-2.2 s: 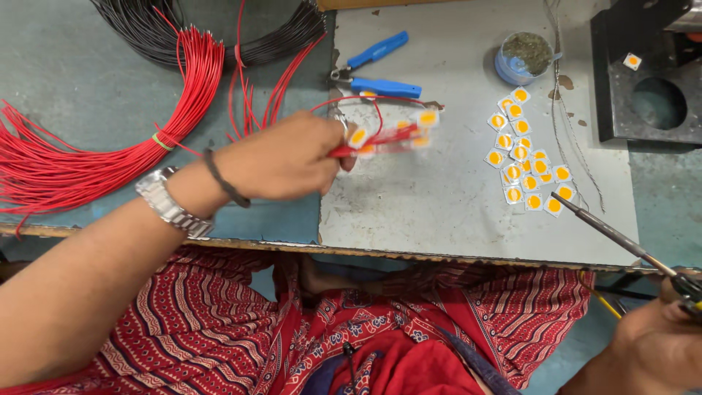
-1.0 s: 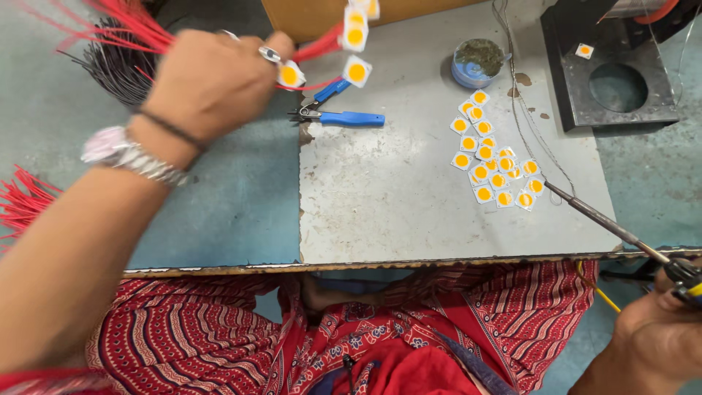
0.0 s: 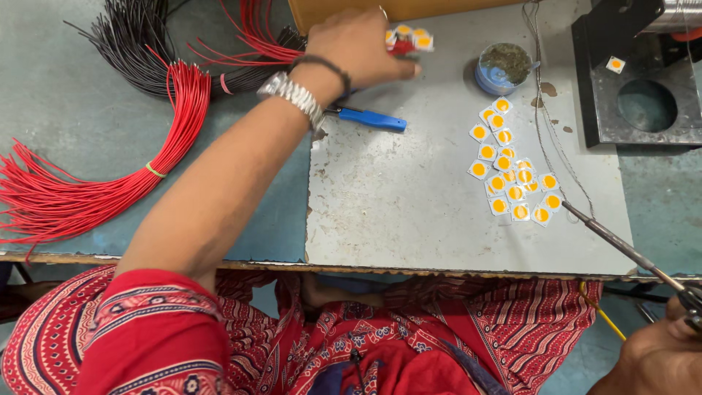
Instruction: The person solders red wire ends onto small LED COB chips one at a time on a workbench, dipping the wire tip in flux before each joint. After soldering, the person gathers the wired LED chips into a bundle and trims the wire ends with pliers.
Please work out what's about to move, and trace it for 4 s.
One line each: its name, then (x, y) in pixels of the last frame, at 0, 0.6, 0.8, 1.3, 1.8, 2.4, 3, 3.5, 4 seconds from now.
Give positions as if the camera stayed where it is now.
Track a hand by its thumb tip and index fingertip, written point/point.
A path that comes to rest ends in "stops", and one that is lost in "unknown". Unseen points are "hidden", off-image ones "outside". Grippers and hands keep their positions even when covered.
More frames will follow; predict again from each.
bunch of red wires with LED chips: (389, 46) (387, 40) (407, 15) (378, 42) (392, 24) (439, 87) (445, 103) (395, 48) (374, 48)
single yellow LED chip: hidden hidden hidden hidden (392, 55) (429, 120) (432, 176) stops
left hand: (413, 71)/(378, 41) (416, 54)/(380, 28) (439, 28)/(407, 0) (365, 45)/(361, 33) (391, 42)/(379, 31) (429, 115)/(408, 110) (433, 122)/(416, 117) (386, 49)/(385, 27) (367, 63)/(381, 27)
right hand: outside/(676, 333) (691, 318)/(673, 320) (699, 319)/(676, 329) outside/(687, 327) outside/(691, 332) outside/(683, 315) outside/(674, 323) outside/(689, 309) outside/(668, 320)

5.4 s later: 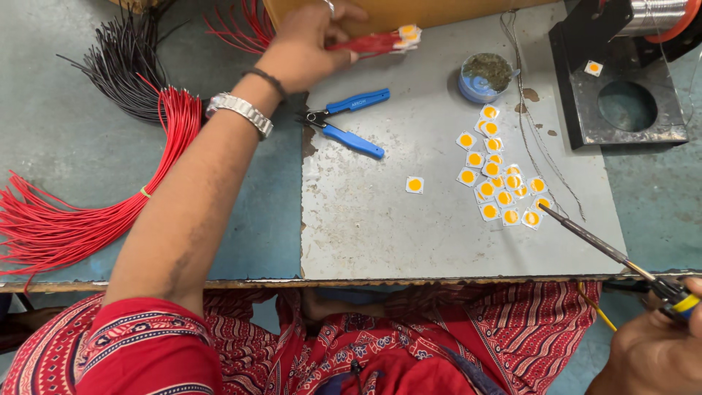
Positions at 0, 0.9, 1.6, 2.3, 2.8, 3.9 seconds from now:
bunch of red wires with LED chips: (351, 45) (348, 30) (350, 28) (247, 97) stops
yellow and blue soldering iron: (669, 291) (674, 295) (678, 296) (648, 253) hidden outside
large banded bundle of red wires: (143, 193) (143, 193) (143, 193) (143, 193) (118, 204) (172, 155)
left hand: (353, 59)/(361, 17) (338, 31)/(341, 17) (337, 28)/(350, 17) (255, 48)/(268, 30) (185, 164)/(159, 160) (191, 171)/(191, 172)
right hand: (700, 321)/(682, 302) outside/(684, 306) outside/(685, 305) (691, 307)/(666, 293) unknown

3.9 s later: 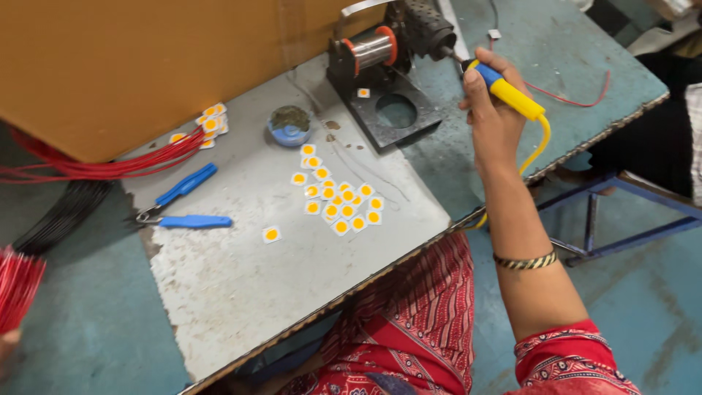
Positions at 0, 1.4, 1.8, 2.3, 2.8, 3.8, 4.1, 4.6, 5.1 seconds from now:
yellow and blue soldering iron: (483, 75) hidden (478, 52) stops
large banded bundle of red wires: (13, 291) (85, 345) (102, 324) (110, 338) outside outside stops
small bunch of red wires: hidden hidden (193, 257) (226, 245) (289, 218) (508, 312) (557, 311) (437, 293) (397, 265)
left hand: (51, 304)/(53, 305) (191, 275)/(191, 262) (168, 291)/(166, 269) (182, 288)/(152, 281) (123, 289)/(68, 272) outside/(473, 306) (532, 343)/(545, 324) (422, 314)/(422, 285) (390, 292)/(394, 263)
right hand: (472, 73)/(481, 56) (202, 249)/(189, 243) (191, 262)/(177, 257) (220, 252)/(203, 262) (355, 195)/(333, 193) (534, 321)/(512, 310) (553, 302)/(541, 299) (437, 300)/(438, 233) (398, 270)/(402, 202)

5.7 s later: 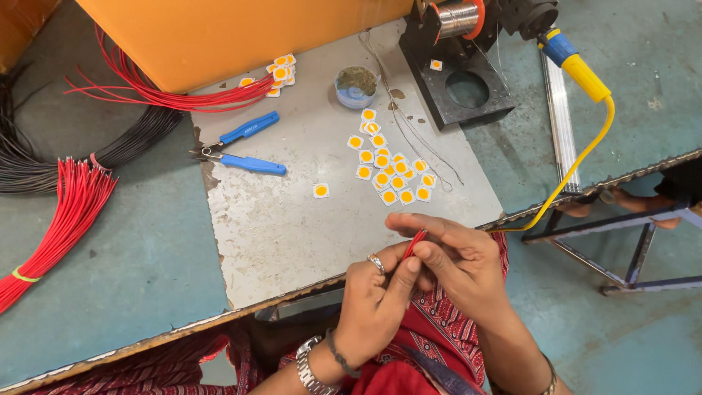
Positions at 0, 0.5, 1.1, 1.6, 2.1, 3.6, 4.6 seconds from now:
small bunch of red wires: (412, 247) (404, 233) (405, 235) (411, 235) (416, 238) (401, 243) (393, 240)
blue-handled cutting pliers: (240, 148) (240, 148) (240, 148) (240, 148) (240, 148) (240, 148) (262, 118)
left hand: (416, 260)/(429, 250) (404, 246)/(420, 242) (405, 247)/(418, 250) (410, 249)/(422, 247) (416, 254)/(430, 255) (401, 256)/(402, 257) (391, 242)/(393, 247)
right hand: (419, 244)/(405, 218) (425, 246)/(420, 214) (426, 231)/(420, 224) (426, 240)/(430, 203) (426, 242)/(412, 218) (406, 239)/(392, 233) (278, 157)/(254, 128)

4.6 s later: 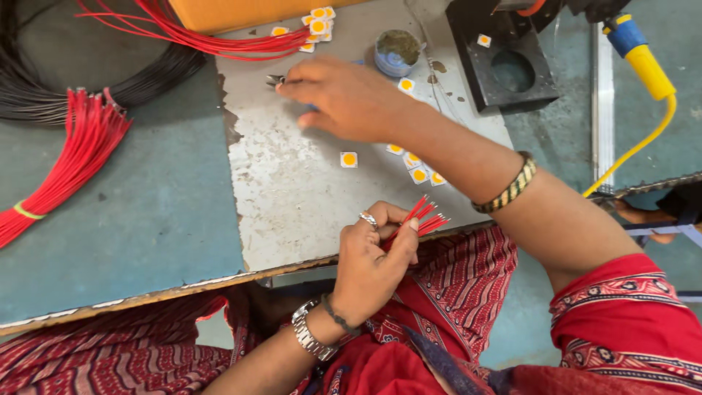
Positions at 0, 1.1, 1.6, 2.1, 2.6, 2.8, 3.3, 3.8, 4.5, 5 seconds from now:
small bunch of red wires: (417, 222) (431, 230) (433, 237) (433, 236) (437, 235) (437, 235) (441, 242) (433, 240) (437, 236) (444, 237)
blue-handled cutting pliers: (296, 80) (479, 252) (466, 255) (464, 247) (470, 247) (469, 247) (469, 253) (477, 262) (481, 253) (480, 255)
left hand: (415, 223)/(415, 229) (424, 227)/(429, 217) (428, 230)/(432, 220) (428, 226)/(434, 220) (432, 226)/(438, 220) (433, 226)/(439, 218) (436, 231)/(439, 223) (434, 232)/(435, 233) (437, 229)/(441, 229) (444, 228)/(446, 228)
right hand: (306, 124)/(286, 89) (503, 256)/(455, 241) (478, 267)/(445, 250) (473, 264)/(445, 239) (469, 265)/(449, 235) (470, 264)/(449, 235) (471, 267)/(448, 246) (487, 277)/(455, 252) (488, 268)/(458, 241) (488, 271)/(461, 242)

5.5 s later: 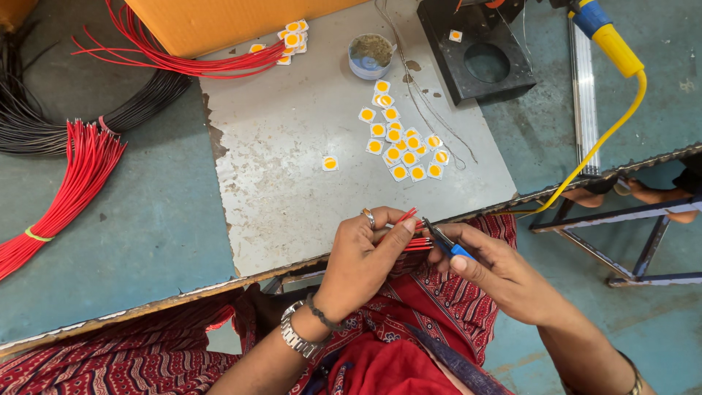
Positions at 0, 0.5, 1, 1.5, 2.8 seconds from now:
small bunch of red wires: (411, 234) (411, 234) (412, 234) (417, 239) (444, 225)
blue-handled cutting pliers: (452, 248) (449, 249) (449, 248) (451, 254) (504, 255)
left hand: (408, 225)/(415, 228) (407, 226)/(414, 230) (408, 225)/(415, 229) (417, 231)/(422, 233) (442, 228)/(442, 236)
right hand: (455, 262)/(432, 236) (453, 264)/(430, 239) (453, 260)/(431, 239) (453, 267)/(435, 246) (522, 261)/(490, 237)

